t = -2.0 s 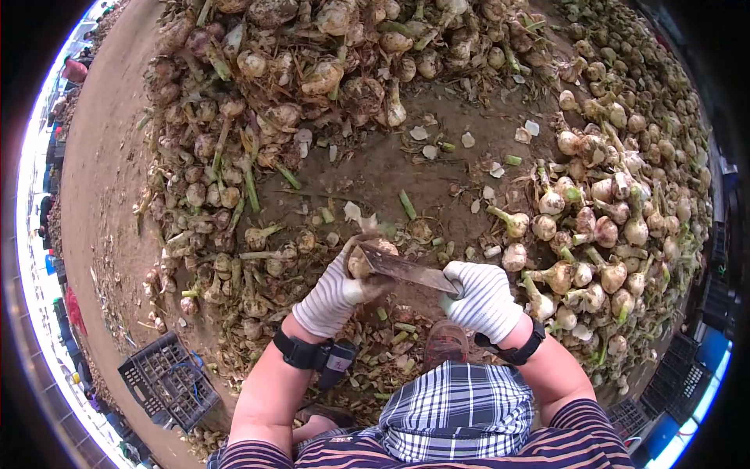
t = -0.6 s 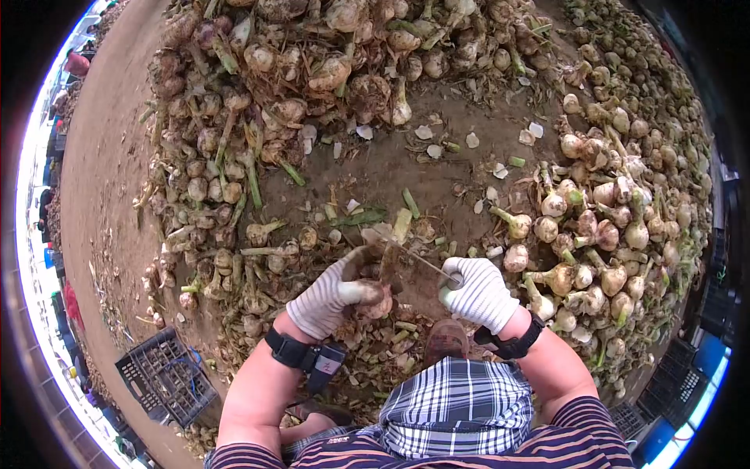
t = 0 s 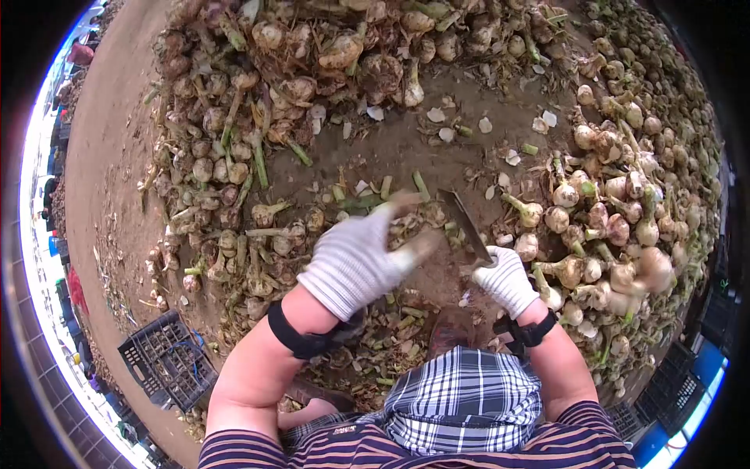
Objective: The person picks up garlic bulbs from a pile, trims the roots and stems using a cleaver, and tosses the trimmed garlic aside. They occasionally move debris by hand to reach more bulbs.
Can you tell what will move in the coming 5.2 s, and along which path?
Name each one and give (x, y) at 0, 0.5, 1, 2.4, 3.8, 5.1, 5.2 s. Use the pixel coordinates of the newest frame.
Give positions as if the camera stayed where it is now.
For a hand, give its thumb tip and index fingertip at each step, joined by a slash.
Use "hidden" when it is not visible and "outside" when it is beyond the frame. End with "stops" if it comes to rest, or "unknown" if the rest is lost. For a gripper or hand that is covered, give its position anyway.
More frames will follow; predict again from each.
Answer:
steel cleaver: (466, 229) (423, 263) (387, 284) hidden (390, 271) (463, 232) (462, 229)
garlic bulb: hidden (388, 237) (388, 256) (553, 296) hidden hidden hidden
garlic bulb: (314, 219) (314, 219) (314, 219) (314, 219) (389, 246) hidden hidden
left hand: (428, 260)/(399, 211) (400, 261)/(385, 214) (395, 262)/(394, 240) (483, 272)/(480, 199) (399, 267)/(394, 241) (359, 229)/(343, 180) (307, 251)/(293, 214)
right hand: (474, 271)/(472, 266) (466, 282)/(471, 274) (439, 289)/(442, 278) (470, 270)/(463, 260) (441, 274)/(444, 265) (477, 270)/(476, 268) (474, 266)/(472, 264)

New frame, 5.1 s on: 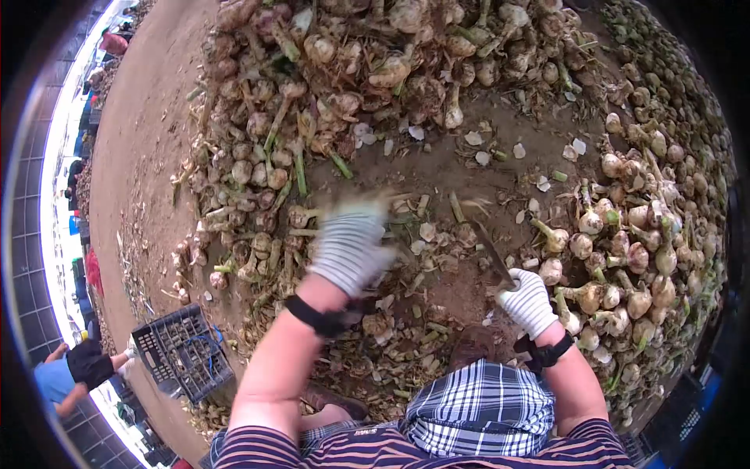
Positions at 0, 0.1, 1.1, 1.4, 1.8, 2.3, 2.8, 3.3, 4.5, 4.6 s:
steel cleaver: (492, 253) (492, 250) (486, 269) (445, 257) (462, 253) (478, 248) (441, 266) (398, 286) (525, 194) (532, 188)
garlic bulb: (337, 240) (337, 240) (380, 241) (410, 288) (561, 306) hidden hidden hidden hidden hidden
garlic bulb: (299, 217) (299, 217) (299, 217) (299, 217) (299, 217) (300, 209) (394, 233) (416, 259) (628, 261) hidden
left hand: (396, 244)/(384, 196) (341, 260)/(330, 224) (415, 264)/(388, 222) (417, 276)/(419, 249) (520, 292)/(519, 210) (318, 221)/(296, 208) (397, 254)/(393, 225) (397, 245)/(432, 251) (539, 292)/(528, 173) (497, 257)/(493, 198)
right hand: (502, 291)/(502, 289) (500, 286)/(498, 285) (489, 290)/(490, 284) (479, 290)/(476, 283) (481, 302)/(482, 295) (493, 287)/(492, 276) (480, 286)/(484, 280) (452, 298)/(456, 289) (492, 256)/(491, 253) (514, 229)/(515, 230)

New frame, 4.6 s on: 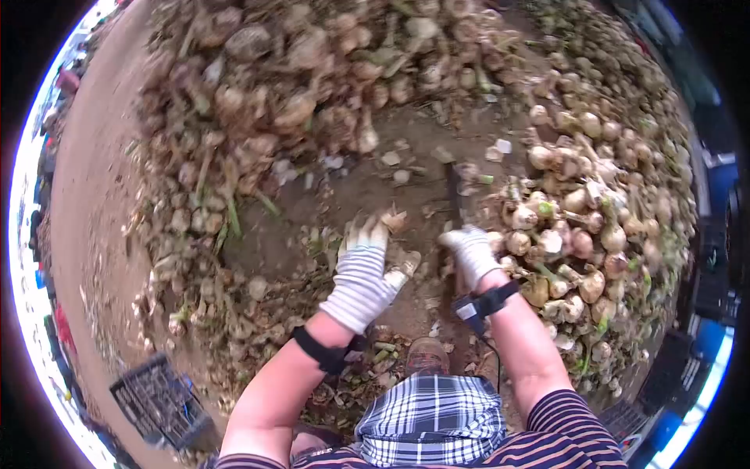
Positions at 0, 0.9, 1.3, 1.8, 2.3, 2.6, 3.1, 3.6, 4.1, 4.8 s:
steel cleaver: (454, 197) (446, 217) (367, 290) (350, 308) (377, 291) (406, 256) (375, 287) (425, 254) (409, 254) (344, 302)
garlic bulb: hidden hidden (320, 273) (332, 281) (335, 312) (307, 275) (343, 318) hidden hidden hidden
garlic bulb: hidden hidden hidden hidden hidden hidden hidden hidden (302, 235) (337, 275)
left hand: (419, 273)/(405, 217) (301, 291)/(279, 270) (326, 288)/(306, 260) (327, 280)/(342, 266) (372, 320)/(348, 288) (327, 283)/(306, 252) (356, 313)/(358, 287) (271, 238)/(248, 214) (308, 252)/(283, 226) (337, 273)/(343, 261)
right hand: (440, 240)/(443, 240) (428, 264)/(432, 262) (408, 301)/(410, 298) (400, 309)/(402, 304) (410, 304)/(414, 297) (427, 298)/(424, 296) (411, 309)/(413, 304) (436, 295)/(433, 292) (426, 297)/(425, 287) (395, 303)/(398, 299)

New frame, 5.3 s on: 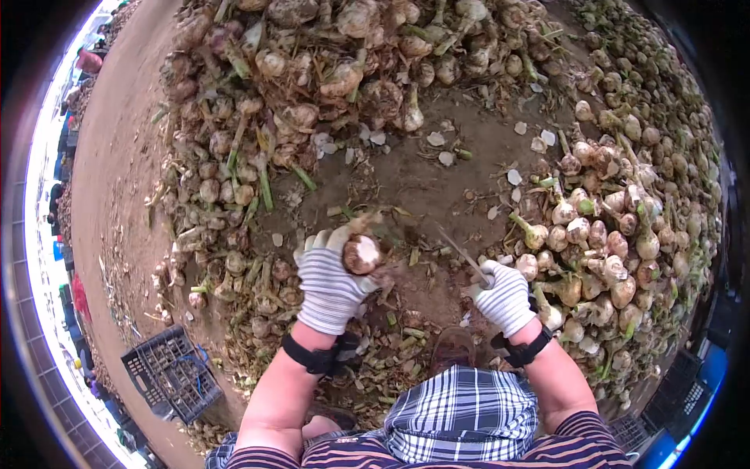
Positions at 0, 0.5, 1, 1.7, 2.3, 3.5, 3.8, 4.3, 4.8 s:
steel cleaver: (462, 253) (421, 267) (434, 255) (447, 241) (389, 292) (418, 264) (401, 277) (393, 272) (449, 248)
garlic bulb: (362, 253) (384, 293) (398, 251) hidden hidden hidden hidden hidden hidden
garlic bulb: hidden hidden hidden (331, 259) (355, 262) (375, 292) (358, 275) (354, 271) hidden
left hand: (399, 277)/(355, 227) (388, 287)/(388, 250) (408, 265)/(402, 238) (341, 277)/(314, 254) (366, 277)/(368, 245) (371, 284)/(378, 256) (360, 277)/(357, 263) (357, 275)/(348, 265) (279, 236)/(252, 205)
right hand: (480, 283)/(477, 280) (451, 297)/(454, 290) (465, 300)/(466, 286) (464, 280)/(464, 278) (440, 298)/(443, 293) (441, 299)/(441, 293) (441, 300)/(444, 291) (429, 299)/(430, 289) (457, 289)/(457, 285)

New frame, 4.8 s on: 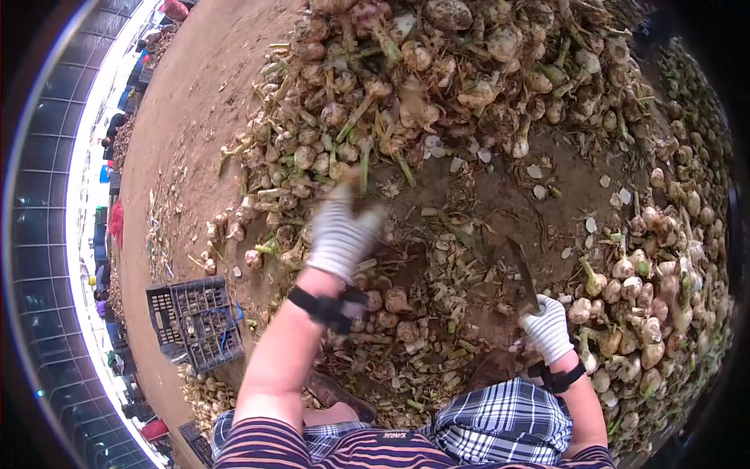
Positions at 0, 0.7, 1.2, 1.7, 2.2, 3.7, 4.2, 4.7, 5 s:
steel cleaver: (524, 274) (506, 304) (448, 293) (512, 257) (513, 297) (464, 286) (456, 306) (524, 258) (504, 273)
garlic bulb: hidden (398, 222) (456, 267) (434, 252) (451, 306) hidden hidden hidden hidden
garlic bulb: hidden (335, 243) (335, 243) (335, 243) (335, 243) (453, 250) (466, 276) (450, 259) (448, 252)
left hand: (385, 220)/(364, 183) (407, 239)/(379, 218) (444, 252)/(469, 258) (458, 290)/(431, 221) (459, 291)/(469, 270) (450, 289)/(449, 244) (451, 278)/(472, 273) (461, 288)/(445, 235) (457, 275)/(447, 244)
right hand: (521, 314)/(522, 311) (516, 308)/(516, 308) (492, 315)/(498, 304) (532, 294)/(534, 291) (513, 316)/(511, 311) (504, 308)/(510, 302) (496, 323)/(502, 311) (531, 300)/(534, 296) (508, 317)/(504, 313)

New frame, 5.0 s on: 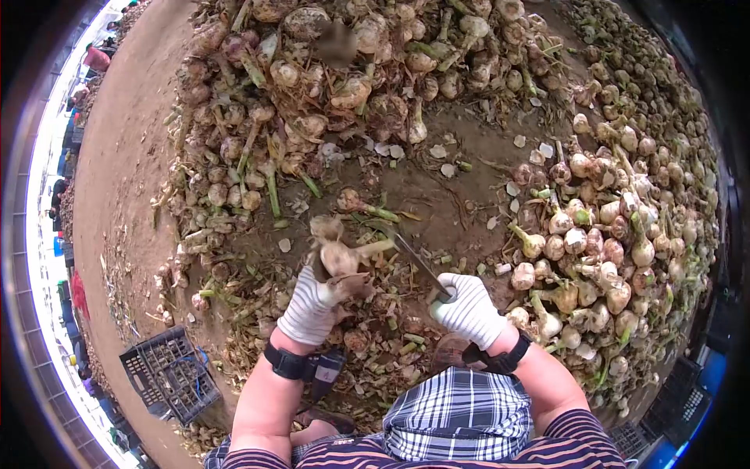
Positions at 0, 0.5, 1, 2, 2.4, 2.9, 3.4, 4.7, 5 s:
steel cleaver: (420, 261) (420, 276) (442, 247) (434, 244) (413, 265) (439, 247) (462, 231) (434, 245) (420, 256)
garlic bulb: (326, 226) (326, 226) (327, 227) (344, 251) (376, 303) (430, 242) hidden hidden hidden
garlic bulb: (349, 199) (349, 199) (349, 199) (349, 199) (349, 199) (349, 199) (355, 194) (346, 245) (354, 278)
left hand: (358, 277)/(348, 248) (358, 272)/(356, 255) (330, 240)/(304, 231) (377, 276)/(336, 217) (355, 283)/(375, 253) (424, 245)/(402, 174) (370, 207)/(332, 189) (376, 267)/(337, 212) (351, 278)/(363, 249)
right hand: (435, 304)/(430, 300) (450, 302)/(450, 298) (454, 286)/(454, 283) (457, 275)/(458, 271) (443, 297)/(443, 290) (456, 311)/(453, 301) (470, 278)/(470, 273) (465, 275)/(468, 270) (440, 292)/(440, 288)

